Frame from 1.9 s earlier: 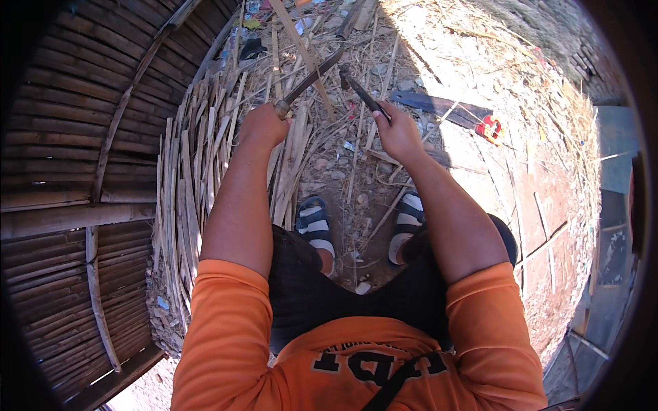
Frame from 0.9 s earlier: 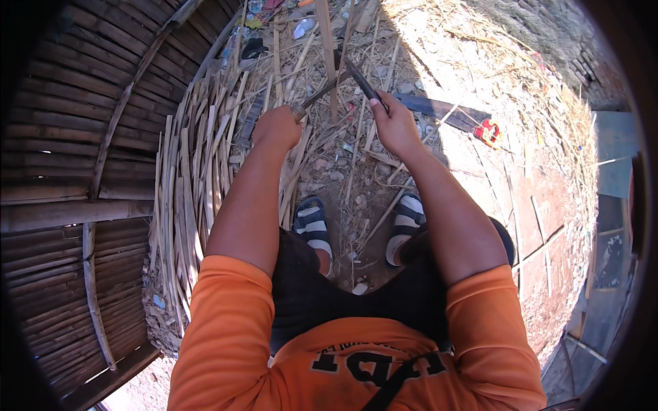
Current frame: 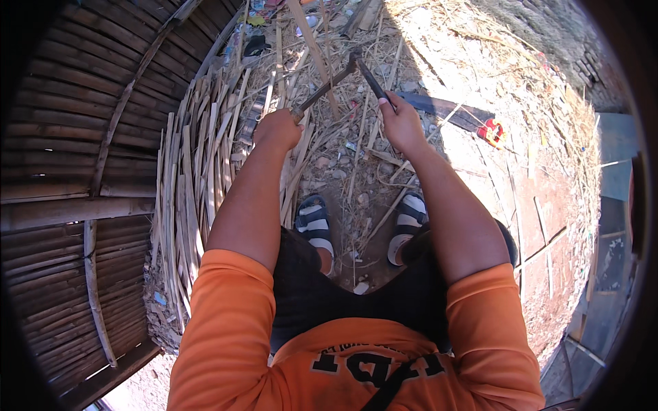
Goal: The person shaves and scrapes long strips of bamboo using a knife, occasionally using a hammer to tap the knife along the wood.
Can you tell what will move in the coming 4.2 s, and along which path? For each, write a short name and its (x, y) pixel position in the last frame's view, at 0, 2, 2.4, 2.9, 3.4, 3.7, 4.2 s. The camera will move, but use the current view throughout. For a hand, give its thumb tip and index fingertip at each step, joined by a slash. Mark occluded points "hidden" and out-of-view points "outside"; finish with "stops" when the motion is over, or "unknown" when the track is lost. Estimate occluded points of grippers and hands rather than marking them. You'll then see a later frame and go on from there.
long knife with wooden handle: (320, 92) (332, 96) (331, 95) (330, 97) (321, 98) (324, 103) (328, 108)
black-handled hammer: (370, 79) (367, 60) (372, 70) (366, 74) (377, 47) (359, 90) (362, 96)
long flat bamboo strip: (311, 45) (328, 43) (327, 49) (329, 56) (309, 57) (311, 55) (335, 59)
left hand: (301, 129)/(286, 123) (308, 128)/(294, 125) (310, 127)/(295, 124) (310, 128)/(296, 126) (304, 132)/(290, 130) (306, 132)/(292, 130) (311, 133)/(298, 129)
right hand: (382, 99)/(385, 92) (382, 84)/(382, 75) (383, 95)/(385, 86) (376, 100)/(381, 89) (381, 75)/(384, 64) (373, 102)/(374, 90) (373, 111)/(375, 101)

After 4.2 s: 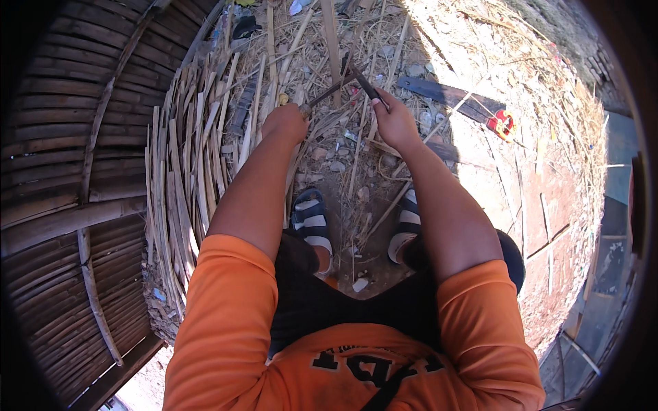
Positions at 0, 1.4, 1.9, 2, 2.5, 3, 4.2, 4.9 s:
long knife with wooden handle: (325, 95) (322, 96) (325, 98) (325, 98) (324, 101) (329, 101) (329, 105) (327, 110)
black-handled hammer: (363, 82) (366, 76) (372, 74) (371, 57) (370, 68) (371, 66) (370, 89) (359, 99)
long flat bamboo strip: (332, 40) (303, 48) (307, 49) (308, 50) (309, 51) (320, 48) (322, 51) (330, 55)
left hand: (307, 123)/(292, 119) (304, 131)/(291, 127) (307, 132)/(292, 129) (307, 132)/(292, 129) (306, 136)/(295, 131) (311, 133)/(297, 130) stops
right hand: (376, 100)/(378, 89) (377, 97)/(382, 94) (380, 98)/(386, 92) (378, 90)/(383, 84) (376, 101)/(381, 93) (377, 100)/(381, 93) (378, 108)/(383, 104) (369, 113)/(373, 109)

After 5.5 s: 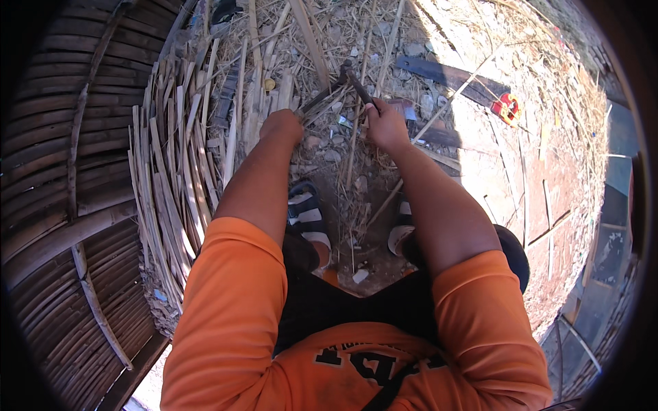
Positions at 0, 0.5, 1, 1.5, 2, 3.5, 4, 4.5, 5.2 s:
long knife with wooden handle: (319, 99) (320, 99) (320, 102) (318, 107) (317, 111) (340, 91) (358, 53) (405, 88) (427, 105)
black-handled hammer: (358, 86) (359, 75) (360, 68) (362, 64) (371, 62) (425, 100) (453, 133) stops
long flat bamboo strip: (309, 37) (313, 41) (314, 42) (312, 44) (310, 42) (348, 17) (348, 17) (348, 17) outside
left hand: (301, 130)/(289, 126) (300, 132)/(290, 128) (302, 134)/(289, 130) (302, 138)/(290, 132) (303, 142)/(289, 136) (335, 125)/(321, 130) (365, 94)/(352, 99) (392, 119)/(379, 109) (351, 77)/(333, 76)
right hand: (369, 103)/(373, 97) (369, 98)/(373, 90) (368, 96)/(374, 85) (366, 97)/(372, 87) (370, 98)/(378, 86) (416, 108)/(435, 107) (424, 94)/(447, 91) (387, 98)/(369, 110) (400, 126)/(399, 133)

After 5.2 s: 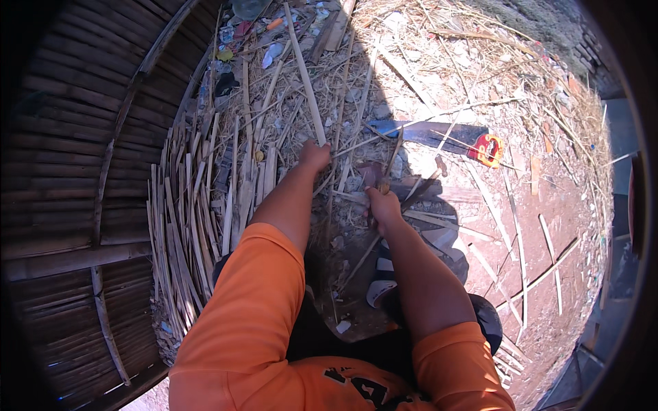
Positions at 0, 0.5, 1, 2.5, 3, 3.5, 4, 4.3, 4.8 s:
long knife with wooden handle: (392, 164) (397, 170) (437, 126) (240, 101) (232, 153) (287, 118) (334, 140) (318, 148) (300, 163)
long flat bamboo strip: (304, 72) (304, 76) (298, 58) (266, 153) (241, 221) (194, 140) (121, 179) (154, 155) (141, 161)
left hand: (327, 146)/(314, 145) (339, 143)/(325, 137) (341, 112)/(343, 102) unknown
right hand: (367, 188)/(368, 194) (379, 183)/(379, 190) (413, 177)/(417, 181) (298, 222)/(304, 177) (308, 256)/(312, 213) (342, 216)/(355, 184) (364, 194)/(380, 173) (332, 202)/(350, 191) (314, 213)/(327, 202)

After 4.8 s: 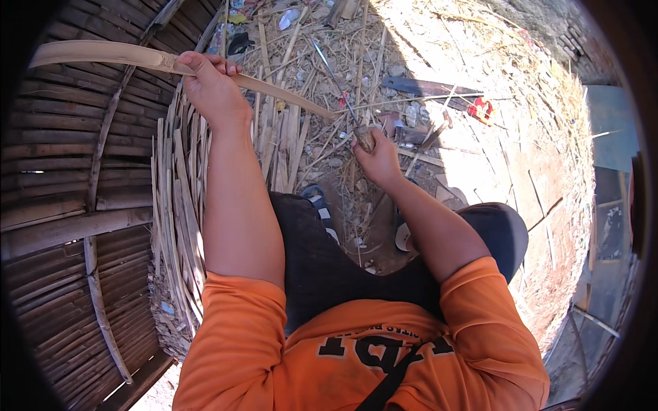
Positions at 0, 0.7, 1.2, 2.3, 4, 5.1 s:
long knife with wooden handle: (342, 98) (339, 139) (331, 139) (244, 80) (406, 22) (417, 8)
long flat bamboo strip: (195, 68) (195, 93) (193, 95) (153, 114) (171, 196) (284, 59)
left hand: (170, 58)/(208, 61) (137, 65)/(161, 90) (138, 65)/(159, 90) (31, 172)/(70, 180) (74, 179)/(107, 186) (70, 50)/(110, 13)
right hand: (355, 143)/(365, 135) (348, 175)/(358, 167) (338, 172)/(346, 164) (304, 144)/(310, 128) (449, 131)/(434, 108) (439, 124)/(419, 82)

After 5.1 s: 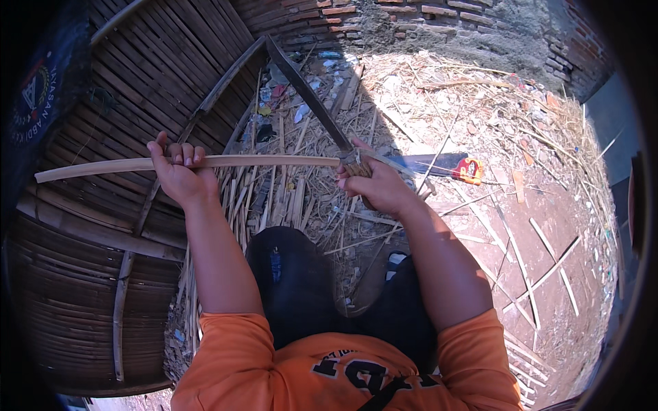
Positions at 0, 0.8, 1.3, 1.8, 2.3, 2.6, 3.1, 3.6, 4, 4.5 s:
long knife with wooden handle: (319, 108) (255, 207) (235, 219) (295, 215) (284, 199) (284, 201) (280, 205) (317, 182) (365, 148) (473, 123)
long flat bamboo strip: (231, 160) (265, 217) (226, 211) (225, 209) (277, 195) (275, 194) (298, 207) (301, 207) (280, 209) (248, 180)
left hand: (150, 144)/(165, 133) (149, 228)/(154, 229) (306, 222)/(292, 207) (281, 194)/(276, 191) (266, 184)/(263, 180) (250, 210)/(246, 190) (222, 214)/(229, 197) (225, 223)/(217, 223) (207, 250)/(198, 254) (203, 248)/(198, 257)
right hand: (341, 184)/(340, 158) (319, 217)/(316, 204) (323, 222)/(319, 210) (334, 217)/(309, 202) (337, 212)/(301, 189) (344, 212)/(306, 186) (351, 211)/(322, 188) (371, 201)/(357, 172) (409, 133)/(405, 131) (510, 114)/(515, 113)

